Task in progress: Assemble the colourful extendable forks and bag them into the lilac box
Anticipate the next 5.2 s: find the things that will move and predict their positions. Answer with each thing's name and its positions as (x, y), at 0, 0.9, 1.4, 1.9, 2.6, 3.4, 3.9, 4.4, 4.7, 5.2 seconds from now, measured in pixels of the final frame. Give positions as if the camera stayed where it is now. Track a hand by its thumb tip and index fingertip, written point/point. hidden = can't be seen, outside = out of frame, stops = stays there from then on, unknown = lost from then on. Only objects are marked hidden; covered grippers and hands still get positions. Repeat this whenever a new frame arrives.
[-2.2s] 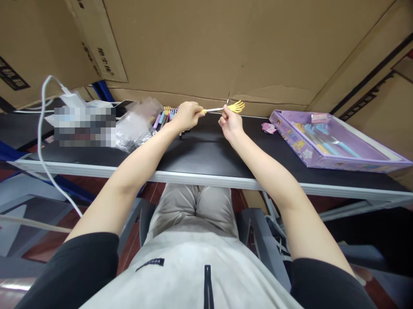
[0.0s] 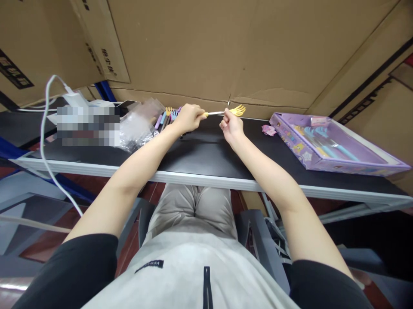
yellow extendable fork: (217, 113) (213, 115) (206, 124) (205, 126) (206, 130) (219, 127) (224, 127) stops
clear plastic bag: hidden hidden hidden hidden hidden (145, 119) (158, 107) (170, 95) (181, 94) (185, 112)
left hand: (204, 116)/(201, 122) (207, 122)/(204, 126) (203, 127)/(201, 129) (204, 130)/(202, 131) (200, 128)/(203, 129) (165, 111)/(148, 116) unknown
right hand: (218, 97)/(229, 114) (218, 113)/(219, 115) (212, 124)/(210, 122) (210, 128)/(207, 126) (207, 131)/(202, 131) (218, 131)/(214, 130) (221, 128)/(218, 128) (197, 130)/(199, 130) (210, 122)/(210, 123) (220, 120)/(216, 121)

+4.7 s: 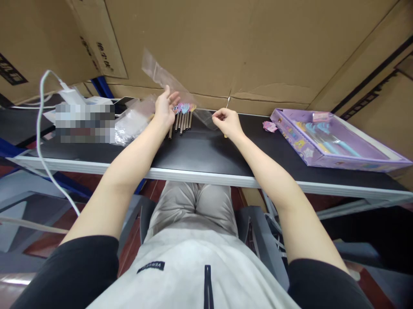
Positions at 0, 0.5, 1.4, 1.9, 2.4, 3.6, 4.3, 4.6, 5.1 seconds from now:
yellow extendable fork: (225, 126) (225, 126) (225, 126) (225, 126) (225, 126) (227, 120) (241, 122) (241, 125) (240, 127)
clear plastic bag: (181, 90) (184, 109) (191, 115) (193, 116) (193, 123) stops
right hand: (211, 119)/(211, 120) (221, 117)/(216, 118) (214, 118)/(212, 121) (226, 118)/(223, 118) (225, 126)/(228, 128) (241, 126)/(239, 125) (249, 124)/(254, 124) (248, 127)/(254, 127) (248, 130)/(253, 129)

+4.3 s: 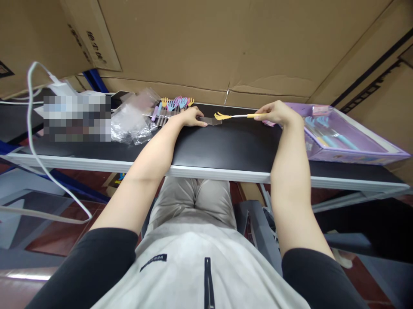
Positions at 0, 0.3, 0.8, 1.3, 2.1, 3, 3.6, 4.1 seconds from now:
yellow extendable fork: (240, 116) (240, 119) (239, 121) (240, 124) (238, 123) (222, 122) (217, 121) (211, 120)
left hand: (208, 126)/(204, 118) (208, 126)/(205, 115) (209, 126)/(210, 117) (210, 125)/(217, 122) (212, 119)/(214, 121) (213, 125)/(215, 117) (203, 124)/(206, 121) (204, 123)/(208, 118)
right hand: (248, 118)/(253, 118) (247, 121)/(253, 121) (247, 125)/(252, 123) (250, 131)/(254, 129) (247, 129)/(249, 127) (234, 125)/(232, 124) (236, 123)/(233, 122) (227, 126)/(226, 123)

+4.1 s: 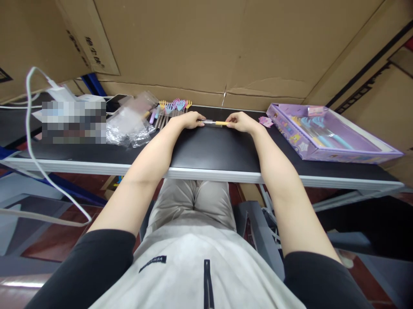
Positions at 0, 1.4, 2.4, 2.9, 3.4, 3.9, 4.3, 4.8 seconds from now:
yellow extendable fork: (208, 122) (202, 117) (197, 117) (197, 117) (203, 117) (214, 127) stops
clear plastic bag: (192, 120) (192, 115) (190, 115) (194, 116) (203, 118) (215, 128) stops
left hand: (202, 125)/(206, 120) (202, 121)/(203, 119) (205, 121)/(207, 120) (206, 121)/(209, 123) (215, 121)/(215, 124) (228, 135)/(226, 130) (222, 138)/(214, 127) (197, 128)/(208, 121)
right hand: (224, 127)/(224, 125) (215, 123)/(221, 118) (209, 125)/(222, 125) (212, 129)/(223, 128) (227, 113)/(230, 116) (222, 119)/(222, 119) (221, 122)/(218, 122) (215, 128)/(215, 123)

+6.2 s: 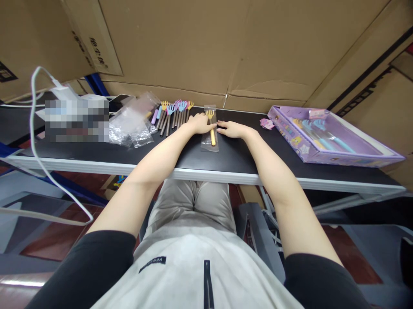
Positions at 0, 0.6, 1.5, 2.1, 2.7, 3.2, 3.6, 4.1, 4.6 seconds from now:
yellow extendable fork: (212, 127) (201, 126) (202, 125) (203, 123) (205, 123) (208, 122) (209, 122) (206, 124) (196, 114)
clear plastic bag: (210, 129) (201, 128) (202, 125) (205, 123) (206, 123) (209, 122) (210, 122) (209, 123) (201, 114)
left hand: (214, 125)/(208, 121) (207, 127)/(200, 118) (203, 128)/(203, 119) (198, 126)/(199, 121) (199, 127)/(203, 122) (202, 128)/(207, 121) (203, 127)/(209, 120) (201, 127)/(207, 122) (195, 121)/(198, 113)
right hand: (217, 131)/(213, 123) (215, 131)/(214, 123) (217, 131)/(214, 124) (229, 125)/(228, 125) (233, 119)/(235, 112) (233, 119)/(232, 119) (236, 116)/(234, 116) (243, 113)/(239, 110) (236, 109)/(236, 106)

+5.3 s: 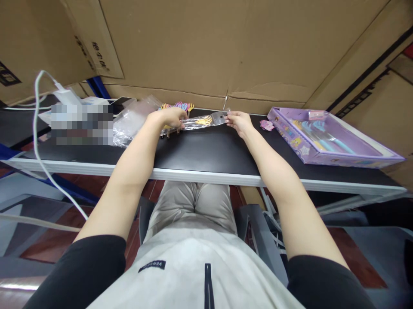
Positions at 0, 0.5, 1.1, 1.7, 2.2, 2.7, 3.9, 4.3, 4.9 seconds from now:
yellow extendable fork: (185, 125) (184, 127) (183, 128) (177, 125) (177, 126) (173, 128) stops
clear plastic bag: (190, 124) (188, 126) (187, 127) (181, 125) (181, 126) (177, 128) stops
small pink label card: hidden hidden hidden hidden hidden hidden (264, 124) (264, 123) (222, 106)
left hand: (183, 130)/(187, 122) (180, 129)/(184, 124) (182, 130)/(185, 121) (220, 130)/(215, 117) (219, 127)/(217, 116) (215, 127)/(213, 118) (214, 127)/(214, 114) (213, 126)/(216, 114) (213, 129)/(216, 118)
right hand: (227, 117)/(227, 114) (226, 119)/(226, 115) (226, 120)/(226, 115) (225, 119)/(225, 114) (224, 119)/(225, 115) (242, 115)/(239, 112) (271, 126)/(275, 123) (272, 116)/(271, 117) (225, 106)/(226, 106)

